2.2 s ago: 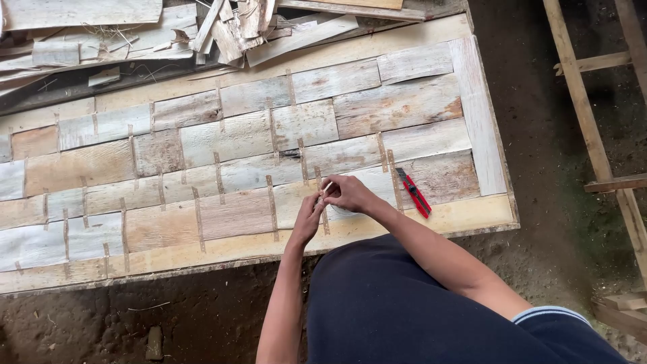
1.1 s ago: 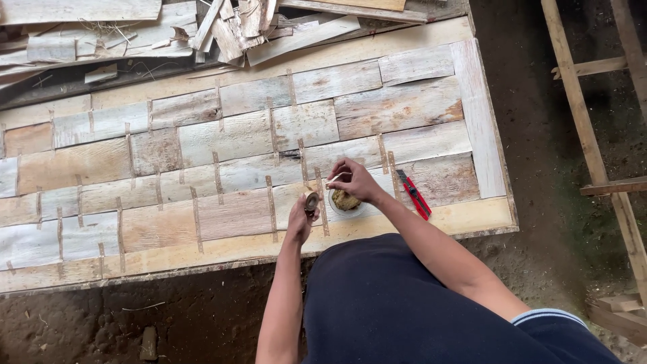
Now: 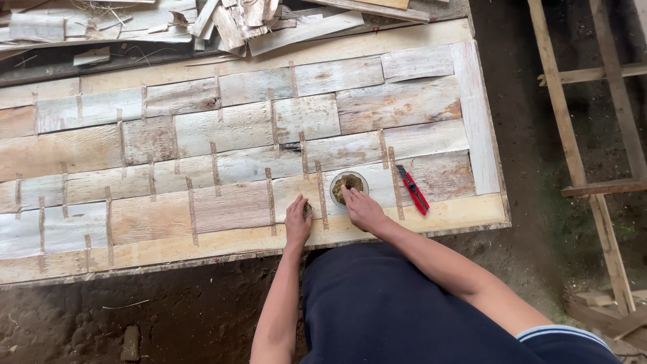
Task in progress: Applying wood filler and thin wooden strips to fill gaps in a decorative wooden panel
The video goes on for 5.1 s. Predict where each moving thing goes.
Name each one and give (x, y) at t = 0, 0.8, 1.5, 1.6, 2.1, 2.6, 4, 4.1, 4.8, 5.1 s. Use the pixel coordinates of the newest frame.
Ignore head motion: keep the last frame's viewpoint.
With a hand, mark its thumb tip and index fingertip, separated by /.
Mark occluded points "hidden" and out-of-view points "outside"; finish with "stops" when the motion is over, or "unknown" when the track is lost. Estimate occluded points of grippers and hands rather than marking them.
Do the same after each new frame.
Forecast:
short perforated brown tape strip: (344, 184) (347, 191) (346, 186) (351, 181) (392, 130) (384, 135) (383, 131) stops
left hand: (312, 218)/(308, 200) (309, 222)/(307, 200) (315, 224)/(308, 200) (316, 220)/(309, 199) (345, 172)/(348, 163) (382, 152)/(380, 137) (384, 146)/(383, 129) stops
right hand: (354, 205)/(343, 187) (355, 193)/(354, 191) (352, 189)/(354, 191) (355, 183)/(357, 184) (398, 128)/(401, 127) (382, 121)/(384, 120) (379, 121)/(380, 118) (379, 122)/(381, 119) (388, 117)/(378, 114) (401, 130)/(381, 123)

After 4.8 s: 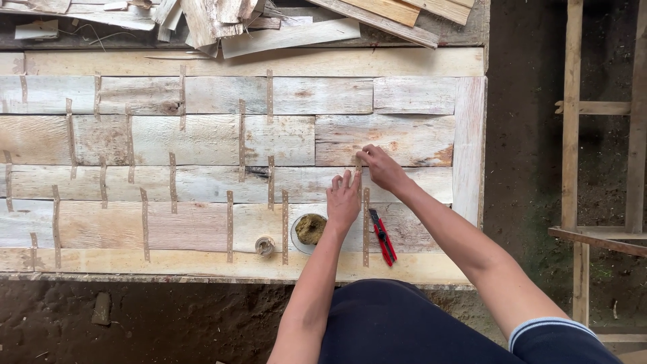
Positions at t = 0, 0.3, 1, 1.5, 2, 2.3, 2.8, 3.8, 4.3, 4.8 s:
small roll of brown paper tape: (265, 246) (265, 246) (265, 246) (265, 246) (265, 246) (265, 246) (260, 240) (282, 241) (259, 247) (233, 300)
red utility knife: (382, 238) (382, 238) (382, 238) (382, 238) (382, 238) (382, 238) (377, 236) (375, 245) (318, 255) (288, 291)
short perforated brown tape strip: (359, 172) (359, 175) (360, 181) (359, 191) (357, 186) stops
left hand: (356, 196)/(357, 175) (356, 196)/(357, 176) (359, 201)/(358, 181) (329, 218)/(335, 205) (267, 249)/(271, 239) (267, 253)/(265, 239) (272, 257)/(272, 238) (292, 247)/(288, 236) (269, 256)/(262, 239) (239, 300)/(231, 274)
right hand: (366, 161)/(357, 156) (377, 181)/(357, 169) (370, 184)/(355, 165) (370, 192)/(355, 170) (361, 185)/(356, 171) (375, 202)/(378, 195) (384, 243)/(388, 235) (372, 253)/(385, 244) (337, 240)/(336, 236) (305, 276)/(306, 274)

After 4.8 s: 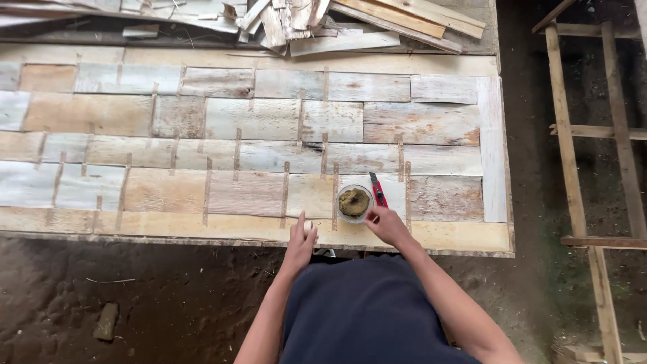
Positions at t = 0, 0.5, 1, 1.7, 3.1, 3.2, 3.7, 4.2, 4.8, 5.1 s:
small roll of brown paper tape: (306, 232) (272, 238) (327, 208) (317, 216) (326, 216) (326, 216) (322, 214) (320, 216) stops
left hand: (314, 228)/(302, 213) (275, 238)/(271, 223) (334, 220)/(330, 191) (331, 229)/(322, 203) (334, 215)/(341, 205) (331, 212)/(339, 209) (330, 213)/(336, 207) (330, 214)/(337, 207) (332, 217)/(333, 221) (328, 218)/(330, 222)
right hand: (365, 222)/(365, 222) (343, 216)/(344, 213) (329, 210)/(331, 183) (324, 221)/(329, 214) (339, 210)/(343, 198) (337, 209)/(342, 197) (338, 199)/(338, 197) (339, 194)/(338, 192) (352, 189)/(349, 188) (361, 186)/(358, 183)

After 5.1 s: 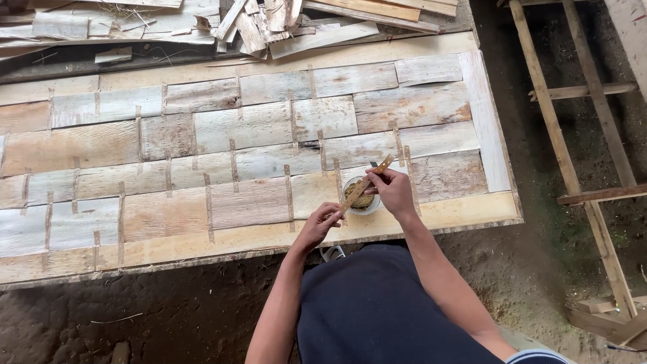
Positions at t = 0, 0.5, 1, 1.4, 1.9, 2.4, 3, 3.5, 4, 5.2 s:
small roll of brown paper tape: (333, 216) (331, 222) (334, 218) (333, 219) (335, 222) (336, 223) (325, 222) (299, 213) stops
long perforated brown tape strip: (364, 183) (367, 182) (355, 188) (342, 198) (337, 196) (345, 198) (369, 190) (374, 178) (333, 179) (352, 197)
left hand: (341, 212)/(344, 216) (338, 216)/(341, 219) (339, 210)/(344, 215) (337, 211)/(344, 211) (339, 212)/(344, 215) (339, 211)/(345, 215) (324, 209)/(331, 208) (307, 218)/(298, 207) (320, 218)/(326, 216) (362, 222)/(363, 193)
right hand: (370, 173)/(367, 171) (377, 168)/(374, 164) (338, 210)/(342, 204) (337, 211)/(343, 205) (336, 214)/(338, 210) (339, 213)/(342, 206) (359, 198)/(361, 190) (373, 189)/(375, 183) (341, 183)/(344, 178) (367, 197)/(364, 200)

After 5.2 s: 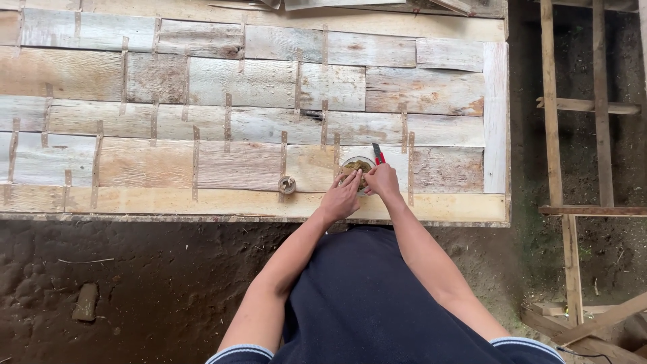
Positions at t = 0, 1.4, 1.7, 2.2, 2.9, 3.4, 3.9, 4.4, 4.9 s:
long perforated brown tape strip: (349, 176) (346, 169) (357, 174) (369, 176) (378, 173) (388, 166) (394, 170) (386, 158) (381, 147)
left hand: (354, 203)/(361, 174) (357, 199)/(359, 166) (355, 199)/(359, 169) (356, 200)/(359, 170) (355, 199)/(359, 170) (355, 200)/(358, 171) (382, 159)/(389, 149) (384, 165)/(386, 147) (378, 150)/(369, 131)
right hand: (364, 179)/(360, 181) (372, 180)/(370, 182) (377, 181)/(375, 182) (386, 181)/(384, 182) (404, 174)/(402, 175) (420, 160)/(418, 163) (411, 159)/(400, 164) (398, 154)/(391, 161) (386, 155)/(390, 146)

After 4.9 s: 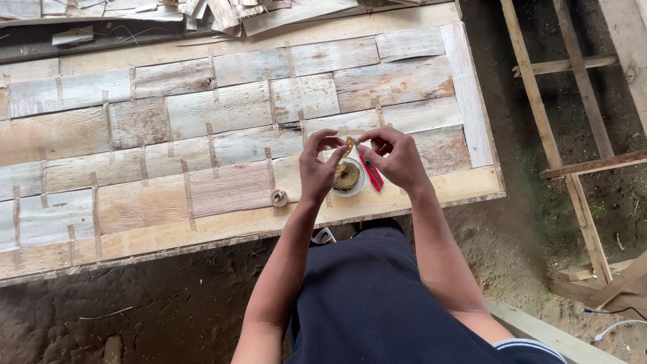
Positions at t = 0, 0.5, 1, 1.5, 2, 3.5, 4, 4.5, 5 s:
long perforated brown tape strip: (351, 143) (350, 144) (342, 154) (342, 157) (340, 155) (342, 94) stops
left hand: (349, 146)/(337, 130) (352, 153)/(336, 129) (336, 170)/(337, 144) (331, 170)/(335, 148) (329, 170)/(336, 149) (347, 134)/(336, 129) (347, 125)/(332, 122) stops
right hand: (357, 149)/(359, 140) (354, 142)/(353, 140) (347, 144)/(344, 146) (347, 147)/(344, 149) (344, 144)/(342, 146) (340, 56)/(340, 56) (332, 65)/(333, 65) stops

